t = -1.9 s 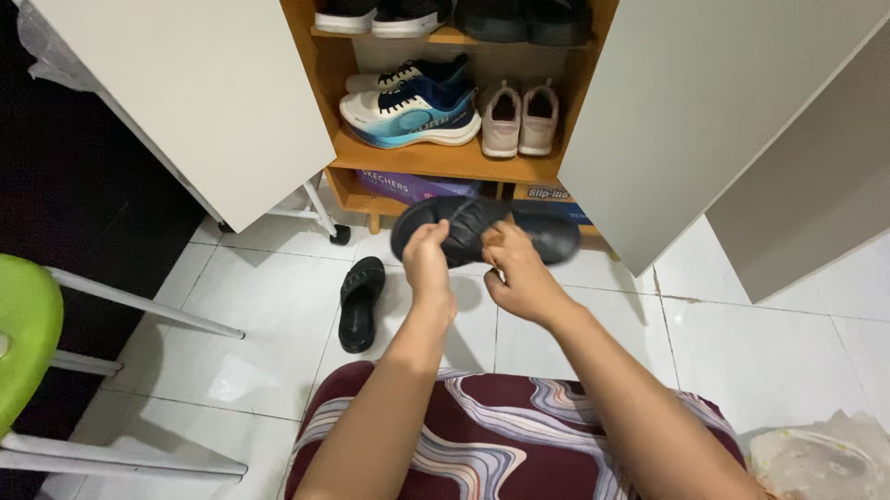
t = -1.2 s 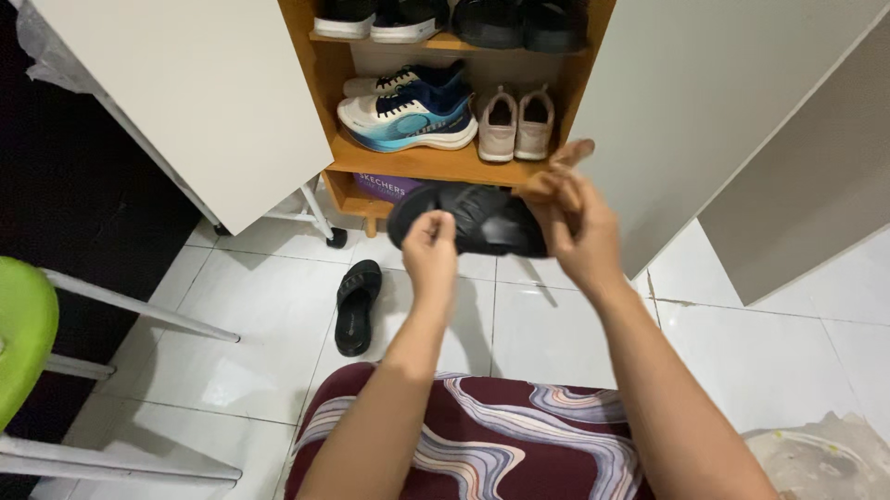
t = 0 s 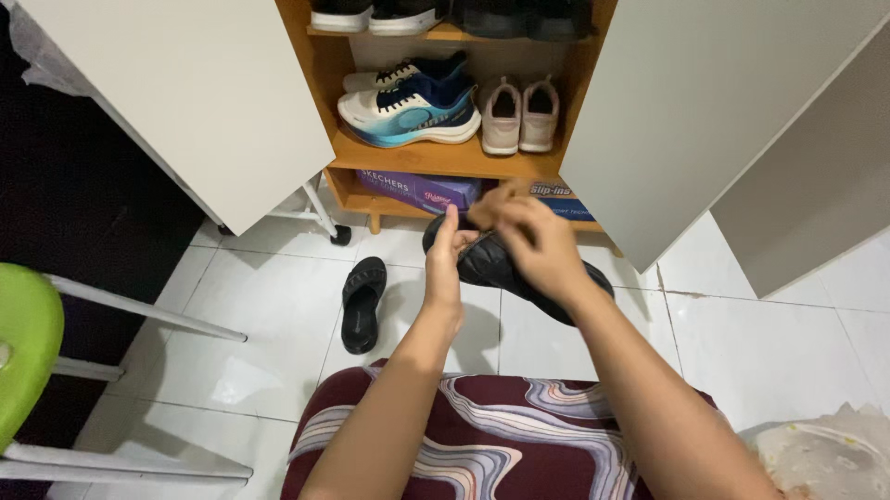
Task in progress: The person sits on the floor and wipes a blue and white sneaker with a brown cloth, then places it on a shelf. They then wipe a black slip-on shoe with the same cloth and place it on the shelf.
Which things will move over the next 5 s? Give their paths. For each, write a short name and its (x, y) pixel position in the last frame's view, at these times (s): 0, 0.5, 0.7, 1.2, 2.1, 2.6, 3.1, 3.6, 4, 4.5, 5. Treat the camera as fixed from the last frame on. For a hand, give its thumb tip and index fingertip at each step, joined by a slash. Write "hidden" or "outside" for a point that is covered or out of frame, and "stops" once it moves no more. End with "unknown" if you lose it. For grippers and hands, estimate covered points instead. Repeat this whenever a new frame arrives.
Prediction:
black slide sandal: (509, 268) (525, 227) (490, 199) (471, 183) (456, 193) (490, 171) (471, 205) (473, 248) (421, 248) (412, 250) (424, 260)
brown cloth: (498, 204) (472, 231) (473, 242) (491, 218) (516, 263) (510, 274) (540, 277) (521, 195) (503, 215) (495, 206) (503, 202)
left hand: (449, 211)/(479, 235) (404, 217)/(442, 226) (411, 223)/(445, 221) (435, 221)/(466, 224) (454, 249)/(466, 244) (449, 225)/(444, 230) (524, 261)/(492, 236) (517, 252)/(488, 251) (474, 220)/(449, 238) (465, 213)/(448, 232) (470, 216)/(454, 231)
right hand: (498, 230)/(498, 205) (463, 275)/(461, 255) (475, 274)/(471, 260) (502, 246)/(498, 222) (490, 250)/(494, 208) (508, 226)/(493, 234) (527, 225)/(517, 239) (546, 212)/(538, 192) (513, 242)/(504, 222) (510, 237)/(496, 227) (514, 229)/(501, 212)

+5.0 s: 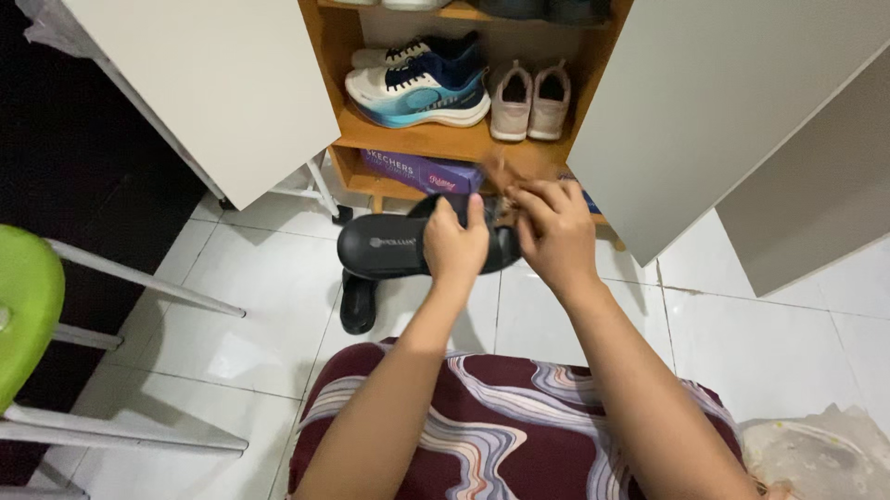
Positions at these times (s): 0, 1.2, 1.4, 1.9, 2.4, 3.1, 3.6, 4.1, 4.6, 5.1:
black slide sandal: (428, 239) (411, 225) (408, 235) (414, 235) (451, 239) (460, 226) (429, 205) (439, 196) (410, 207) (454, 203)
brown cloth: (513, 182) (490, 199) (481, 209) (486, 213) (481, 183) (502, 198) (505, 215) (489, 197) (488, 220) (514, 226)
left hand: (478, 196)/(460, 211) (494, 224)/(463, 221) (481, 223)/(451, 227) (477, 232)/(450, 227) (510, 275)/(497, 245) (507, 266)/(491, 239) (474, 230)/(460, 214) (473, 231)/(469, 213) (472, 223)/(443, 193) (494, 250)/(490, 217)
right hand: (523, 211)/(511, 192) (511, 223)/(502, 196) (505, 231)/(493, 203) (528, 233)/(500, 199) (511, 207)/(484, 179) (521, 200)/(501, 193) (508, 212)/(508, 188) (496, 211)/(493, 190) (502, 218)/(496, 197) (514, 211)/(504, 204)

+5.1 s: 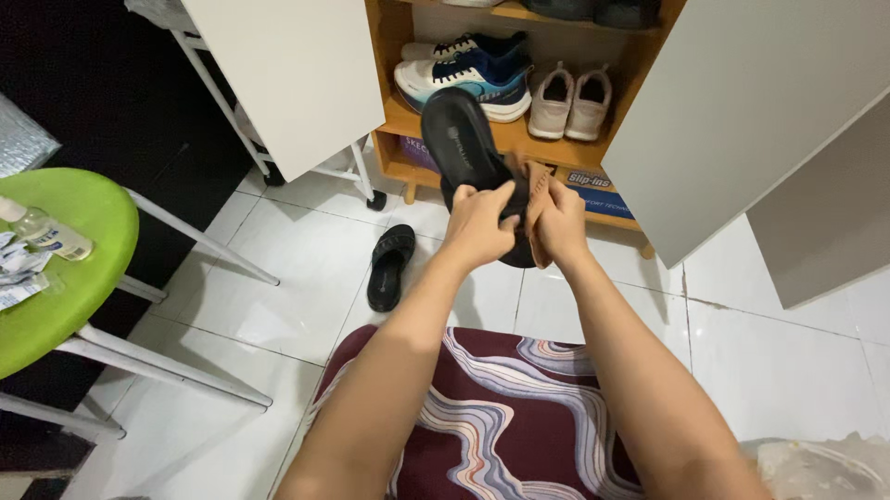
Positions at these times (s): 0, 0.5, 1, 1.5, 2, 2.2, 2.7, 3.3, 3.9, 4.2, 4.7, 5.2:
black slide sandal: (480, 171) (453, 184) (428, 196) (456, 197) (480, 182) (485, 184) (484, 190) (500, 190) (499, 196) (529, 203) (528, 222) (529, 246)
brown cloth: (535, 201) (513, 167) (517, 164) (553, 170) (563, 201) (553, 189) (525, 206) (524, 203) (538, 213) (556, 198) (552, 220) (555, 234)
left hand: (514, 220)/(513, 187) (509, 188)/(489, 164) (471, 167)/(474, 170) (504, 168)/(505, 185) (485, 169)/(483, 167) (502, 178)/(498, 174) (495, 173)/(500, 171) (501, 192)/(490, 205) (504, 189)/(489, 208) (513, 190)/(516, 194) (500, 223)/(544, 172) (510, 243)/(520, 191)
right hand: (537, 187)/(528, 180) (526, 186)/(527, 166) (502, 216)/(493, 194) (534, 201)/(530, 186) (585, 179)/(595, 160) (576, 188)/(575, 155) (527, 205)/(530, 172) (531, 183)/(542, 179) (531, 208)/(542, 187) (561, 172)/(566, 172) (547, 206)/(548, 197) (548, 213)/(544, 214)

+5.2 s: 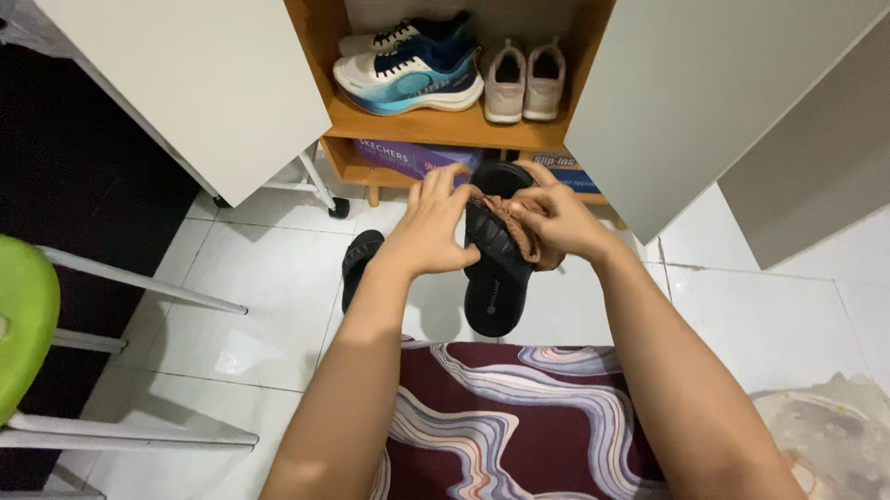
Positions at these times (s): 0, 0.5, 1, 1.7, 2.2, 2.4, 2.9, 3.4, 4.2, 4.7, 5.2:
black slide sandal: (496, 250) (496, 236) (477, 255) (472, 219) (470, 202) (453, 180) (459, 210) (449, 204) (440, 192) (441, 222) (506, 122)
brown cloth: (521, 232) (534, 221) (551, 172) (528, 204) (485, 205) (473, 215) (458, 222) (452, 230) (546, 252) (559, 281) (543, 236)
left hand: (475, 251)/(478, 194) (483, 238)/(506, 185) (454, 225)/(437, 192) (452, 201)/(421, 202) (449, 191)/(427, 179) (439, 190)/(422, 169) (423, 181)/(397, 157) (427, 182)/(381, 140) (396, 179)/(379, 173) (404, 178)/(390, 158) (454, 157)/(416, 109)
right hand: (511, 211)/(507, 213) (519, 189)/(516, 202) (580, 139)/(563, 148) (535, 181)/(542, 179) (499, 192)/(491, 167) (467, 221)/(472, 193) (461, 222)/(466, 207) (462, 209)/(465, 207) (516, 202)/(526, 200) (518, 236)/(526, 242) (545, 170)/(536, 192)

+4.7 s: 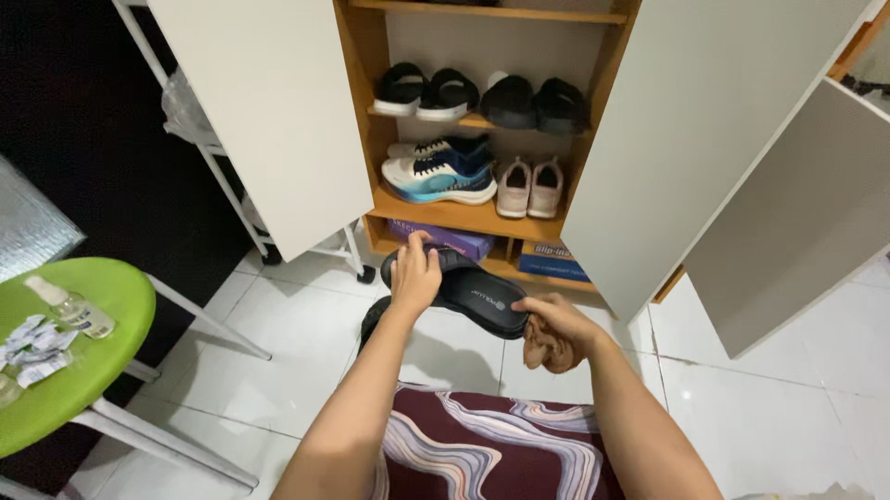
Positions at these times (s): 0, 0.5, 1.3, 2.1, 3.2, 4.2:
black slide sandal: (459, 287) (513, 219) (592, 67) (632, 14) hidden hidden
black slide sandal: (373, 321) (373, 321) (373, 321) (373, 321) (373, 321) (403, 346)
brown cloth: (549, 344) (538, 307) (589, 162) (610, 84) (471, 247) (474, 321)
left hand: (435, 252)/(426, 237) (473, 241)/(449, 205) (489, 179)/(509, 120) (457, 184)/(484, 152) (407, 274)/(417, 257) (401, 346)/(393, 335)
right hand: (518, 304)/(525, 311) (541, 256)/(535, 273) (619, 95)/(603, 121) (659, 10)/(646, 42) (473, 217)/(472, 226) (471, 297)/(465, 305)

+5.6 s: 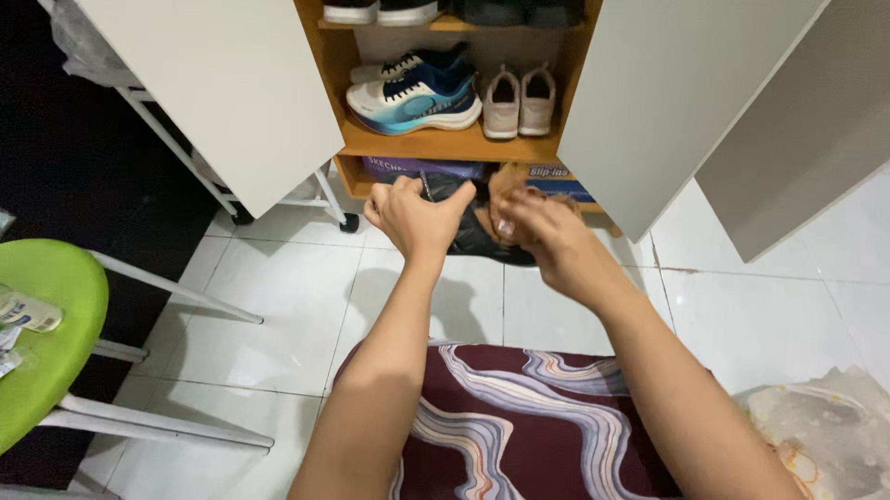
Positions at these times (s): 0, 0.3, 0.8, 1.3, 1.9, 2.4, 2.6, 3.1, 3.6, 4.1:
black slide sandal: (470, 222) (477, 219) (480, 212) (502, 212) (456, 197) (477, 203) (445, 201) (515, 245) (484, 219) (484, 218)
brown cloth: (503, 201) (508, 206) (541, 191) (520, 203) (537, 187) (510, 209) (555, 202) (562, 168) (524, 201) (507, 193)
left hand: (470, 188)/(432, 203) (485, 186)/(445, 199) (476, 180)/(453, 197) (489, 186)/(482, 196) (413, 167)/(418, 184) (472, 181)/(459, 196) (429, 166)/(422, 184) (529, 208)/(507, 227) (482, 174)/(461, 200) (474, 175)/(468, 211)
right hand: (522, 243)/(503, 208) (519, 229)/(511, 210) (560, 212)/(549, 195) (523, 232)/(506, 218) (555, 211)/(542, 195) (537, 229)/(518, 221) (571, 219)/(555, 205) (551, 189)/(556, 167) (518, 223)/(520, 201) (528, 227)/(513, 212)

